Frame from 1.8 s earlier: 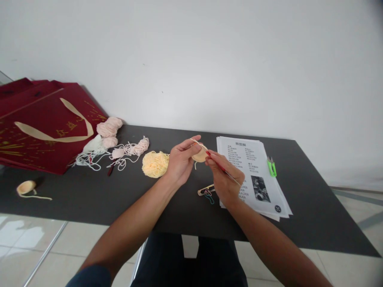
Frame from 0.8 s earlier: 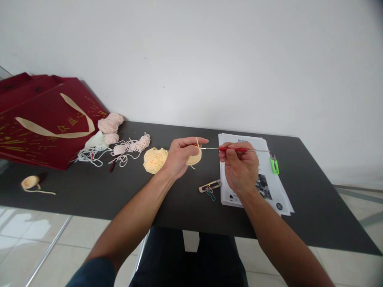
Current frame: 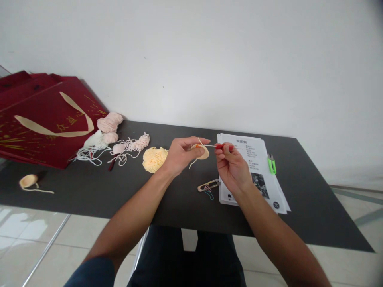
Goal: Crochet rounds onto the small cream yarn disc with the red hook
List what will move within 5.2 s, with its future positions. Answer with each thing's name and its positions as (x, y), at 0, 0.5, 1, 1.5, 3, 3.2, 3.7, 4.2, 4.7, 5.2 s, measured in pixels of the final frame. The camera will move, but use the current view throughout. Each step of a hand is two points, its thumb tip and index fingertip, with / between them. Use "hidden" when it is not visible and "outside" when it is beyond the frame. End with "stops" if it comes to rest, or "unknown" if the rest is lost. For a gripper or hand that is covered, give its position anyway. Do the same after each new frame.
small cream crocheted disc: (202, 153) (204, 155) (210, 156) (211, 155) (213, 155) (213, 155) (208, 154) stops
red crochet hook: (224, 147) (222, 147) (225, 151) (226, 149) (226, 148) (228, 148) (223, 154) (222, 154) (220, 159) (218, 157)
orange stitch marker: (198, 146) (201, 148) (206, 152) hidden (205, 148) (205, 151) (205, 151) (205, 150) hidden hidden
left hand: (208, 151)/(209, 141) (211, 150)/(205, 132) (213, 157)/(210, 134) (207, 146)/(206, 135) (208, 152)/(208, 140) (208, 148)/(208, 140) (205, 148)/(205, 138) (209, 152)/(207, 138) (210, 151)/(210, 142) (213, 151)/(210, 148)
right hand: (225, 144)/(226, 147) (221, 144)/(221, 147) (217, 149)/(224, 149) (217, 148)/(224, 147) (217, 147)/(225, 146) (218, 148)/(226, 146) (211, 152)/(212, 150) (210, 152)/(214, 144) (208, 153)/(212, 148) (208, 152)/(213, 147)

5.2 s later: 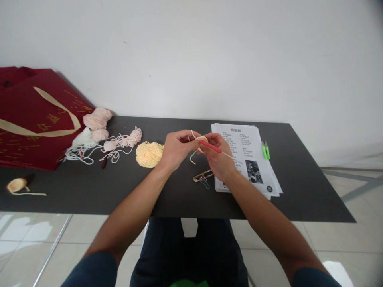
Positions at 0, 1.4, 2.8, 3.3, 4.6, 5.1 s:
red crochet hook: (211, 147) (210, 136) (212, 132) (213, 133) (217, 137) (220, 136)
orange stitch marker: hidden (198, 142) (200, 142) (200, 140) hidden (205, 151)
left hand: (205, 141)/(202, 138) (200, 142)/(199, 141) (201, 144)/(205, 149) (200, 143)/(207, 144) (199, 141)/(200, 130) (199, 143)/(200, 132)
right hand: (200, 142)/(206, 137) (199, 144)/(198, 145) (203, 143)/(199, 142) (202, 142)/(202, 142) (207, 136)/(209, 133) (215, 133)/(217, 135)

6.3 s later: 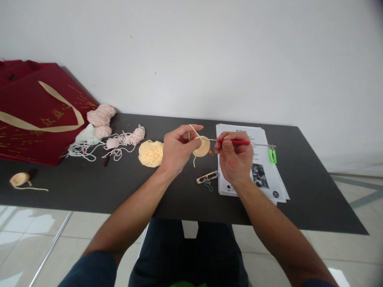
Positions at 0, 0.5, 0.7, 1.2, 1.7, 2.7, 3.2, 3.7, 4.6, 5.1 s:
small cream crocheted disc: (202, 147) (202, 147) (202, 146) (202, 146) (201, 141) (201, 149) (199, 151) (198, 151) (197, 149) (193, 151)
red crochet hook: (234, 142) (233, 141) (233, 140) (231, 145) (217, 157) (235, 142) (236, 140) (235, 139) (227, 138) (230, 138)
left hand: (203, 142)/(202, 128) (203, 141)/(201, 128) (203, 141)/(202, 128) (203, 140)/(201, 130) (199, 134)/(195, 126) (201, 141)/(200, 126) (200, 143)/(204, 130) (201, 143)/(204, 134) (204, 143)/(202, 129) (204, 145)/(204, 127)
right hand: (224, 140)/(227, 140) (224, 140)/(227, 140) (224, 139)/(227, 138) (219, 144)/(222, 143) (206, 151)/(206, 145) (220, 140)/(227, 141) (226, 138)/(232, 139) (228, 137)/(232, 139) (221, 137)/(225, 139) (224, 138)/(228, 138)

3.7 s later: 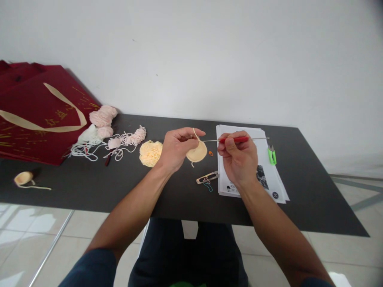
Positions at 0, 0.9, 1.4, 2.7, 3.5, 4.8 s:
red crochet hook: (234, 140) (227, 139) (229, 139) (225, 140) (220, 141) (221, 143)
left hand: (201, 143)/(203, 135) (203, 144)/(202, 130) (203, 146)/(204, 128) (203, 146)/(200, 139) (208, 145)/(208, 135) (205, 139)/(202, 125)
right hand: (227, 138)/(231, 139) (220, 138)/(224, 140) (223, 139)/(227, 139) (222, 139)/(225, 140) (213, 138)/(217, 139) (212, 142)/(214, 138)

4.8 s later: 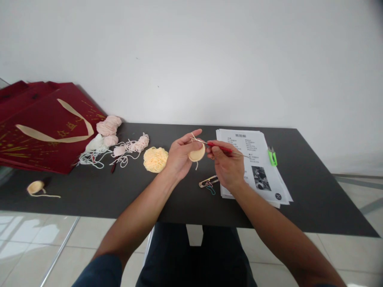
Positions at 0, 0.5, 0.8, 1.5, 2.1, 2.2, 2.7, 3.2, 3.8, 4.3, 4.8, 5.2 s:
small cream crocheted disc: (197, 152) (196, 154) (193, 154) (194, 153) (202, 156) (201, 156) (200, 158) (201, 160) (200, 153) (205, 160) (205, 163) (207, 158)
red crochet hook: (220, 147) (225, 144) (229, 142) (223, 143) (218, 145) (218, 145) (217, 145) (216, 146) (219, 147) (218, 148) stops
left hand: (205, 143)/(202, 131) (205, 148)/(205, 133) (201, 147)/(205, 133) (204, 148)/(204, 141) (208, 151)/(206, 134) (208, 150)/(208, 140) (203, 151)/(206, 144) (204, 150)/(207, 146) (206, 151)/(207, 143) (202, 152)/(208, 144) (203, 158)/(207, 147) (200, 159)/(204, 153)
right hand: (212, 146)/(213, 143) (218, 143)/(222, 144) (222, 142)/(227, 141) (220, 142)/(223, 143) (213, 141)/(214, 143) (213, 142)/(214, 144) (212, 143)/(214, 145) (211, 143)/(211, 146) (214, 140)/(215, 146) (212, 141)/(213, 147) (209, 143)/(211, 148) (209, 142)/(211, 147)

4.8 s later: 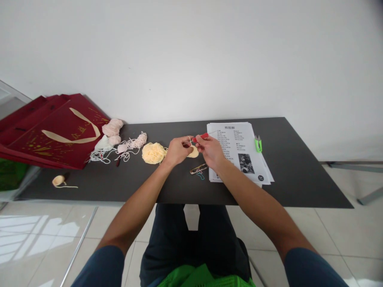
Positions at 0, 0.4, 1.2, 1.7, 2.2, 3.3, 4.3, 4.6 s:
red crochet hook: (200, 138) (202, 138) (198, 137) (199, 136) (200, 134) (197, 146) stops
large safety pin with stitch markers: (199, 170) (199, 170) (199, 170) (199, 170) (199, 170) (199, 170) (198, 144) (196, 138)
left hand: (193, 149)/(197, 140) (189, 149)/(193, 145) (193, 143)/(177, 125) (189, 140)/(183, 126) (186, 140)/(181, 129) (181, 143)/(188, 145) (181, 139)/(185, 139) (191, 140)/(192, 139)

